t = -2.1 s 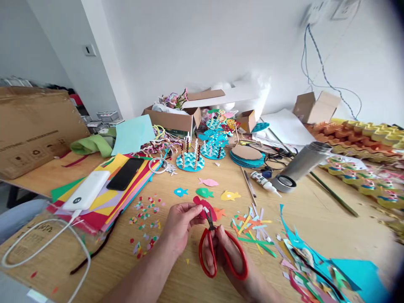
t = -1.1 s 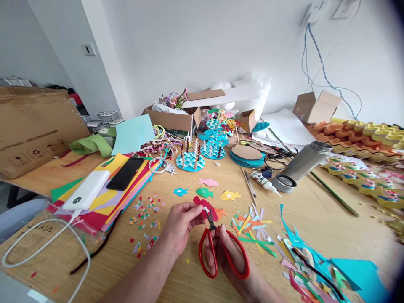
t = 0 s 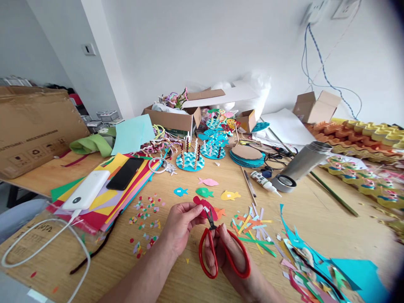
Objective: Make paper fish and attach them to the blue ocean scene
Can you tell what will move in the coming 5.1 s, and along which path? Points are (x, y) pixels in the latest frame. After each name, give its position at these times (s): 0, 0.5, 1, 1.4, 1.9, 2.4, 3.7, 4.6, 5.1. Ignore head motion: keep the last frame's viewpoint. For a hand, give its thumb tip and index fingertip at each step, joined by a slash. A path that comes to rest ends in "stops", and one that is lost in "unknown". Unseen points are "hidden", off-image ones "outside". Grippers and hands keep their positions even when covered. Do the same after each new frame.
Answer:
right hand: (220, 224)/(203, 237) (222, 223)/(208, 243) (220, 224)/(203, 236) (221, 224)/(204, 237) (223, 226)/(206, 244) (221, 225)/(204, 239) (216, 227)/(205, 244) (213, 228)/(207, 247) (216, 226)/(205, 244)

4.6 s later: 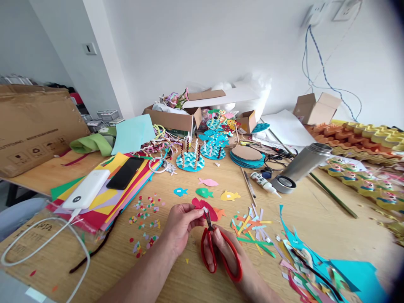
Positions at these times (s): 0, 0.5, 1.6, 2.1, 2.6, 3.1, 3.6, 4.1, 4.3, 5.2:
red-handled scissors: (216, 245) (217, 245) (217, 245) (216, 245) (217, 245) (217, 246) (208, 258) (205, 261) (207, 266) (207, 266)
red paper fish: (205, 210) (205, 210) (205, 209) (205, 210) (205, 210) (209, 216) (194, 197) (200, 201) (209, 208) (216, 232)
left hand: (208, 211)/(206, 212) (209, 211)/(206, 212) (207, 210)/(204, 211) (207, 212)/(206, 213) (207, 211)/(206, 213) (209, 217)/(210, 217) (195, 199)/(192, 201) (199, 201)/(195, 203) (207, 208)/(206, 208) (217, 227)/(218, 232)
right hand: (213, 228)/(206, 248) (216, 226)/(204, 244) (212, 229)/(208, 245) (211, 229)/(207, 247) (212, 228)/(207, 246) (212, 228)/(208, 247) (204, 256)/(206, 252) (206, 259)/(198, 248) (213, 226)/(212, 218) (223, 221)/(221, 221)

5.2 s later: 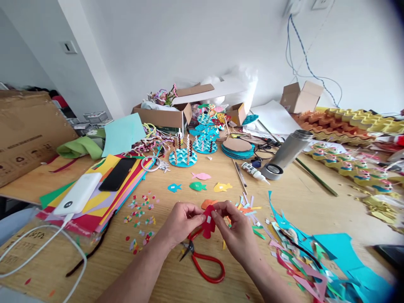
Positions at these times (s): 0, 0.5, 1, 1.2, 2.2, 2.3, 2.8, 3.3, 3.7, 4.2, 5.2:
red paper fish: (208, 221) (205, 210) (204, 211) (204, 211) (203, 211) stops
left hand: (209, 217)/(210, 221) (208, 208)/(207, 212) (208, 212)/(207, 214) (207, 211)/(207, 211) (208, 209)/(201, 201) (208, 209)/(201, 201) (208, 211)/(202, 202) (210, 214)/(202, 204) (210, 212)/(201, 203) (208, 211)/(200, 202) (208, 213)/(203, 204)
right hand: (214, 211)/(212, 211) (210, 215)/(207, 218) (210, 216)/(207, 220) (213, 214)/(210, 213) (212, 215)/(208, 218) (210, 217)/(206, 220) (210, 216)/(207, 221) (211, 217)/(210, 226) (210, 217)/(211, 226) (210, 214)/(210, 223) (209, 218)/(210, 227)

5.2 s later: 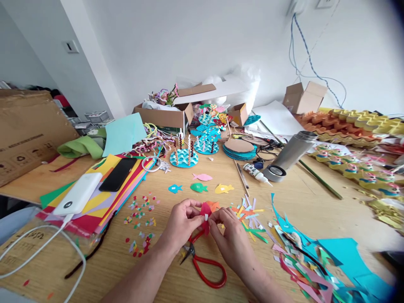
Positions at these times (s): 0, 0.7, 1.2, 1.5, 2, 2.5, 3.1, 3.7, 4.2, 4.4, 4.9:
left hand: (210, 216)/(205, 206) (210, 221)/(207, 207) (206, 216)/(203, 204) (206, 213)/(202, 200) (209, 215)/(208, 218) (205, 212)/(204, 220) (208, 217)/(207, 225) stops

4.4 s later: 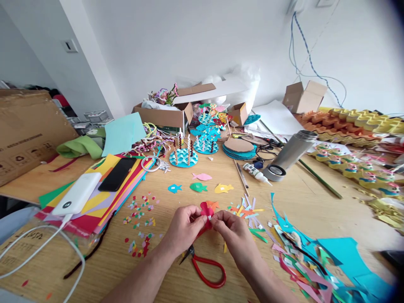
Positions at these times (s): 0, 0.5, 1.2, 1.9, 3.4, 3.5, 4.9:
right hand: (212, 220)/(212, 227) (212, 215)/(214, 224) (212, 216)/(214, 225) (219, 212)/(215, 216) (215, 221)/(215, 229) (215, 220)/(215, 227) (212, 218)/(209, 224)

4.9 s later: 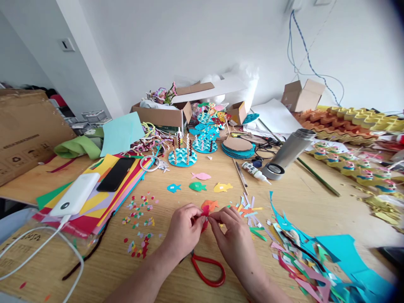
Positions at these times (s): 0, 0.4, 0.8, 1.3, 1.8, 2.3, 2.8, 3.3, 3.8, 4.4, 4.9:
left hand: (204, 216)/(207, 226) (205, 219)/(209, 227) (204, 216)/(206, 224) (203, 216)/(204, 225) (202, 218)/(204, 227) (204, 217)/(206, 225) (202, 214)/(206, 223) (203, 218)/(210, 226) (208, 217)/(209, 226) (213, 218)/(213, 219) (207, 212)/(205, 224)

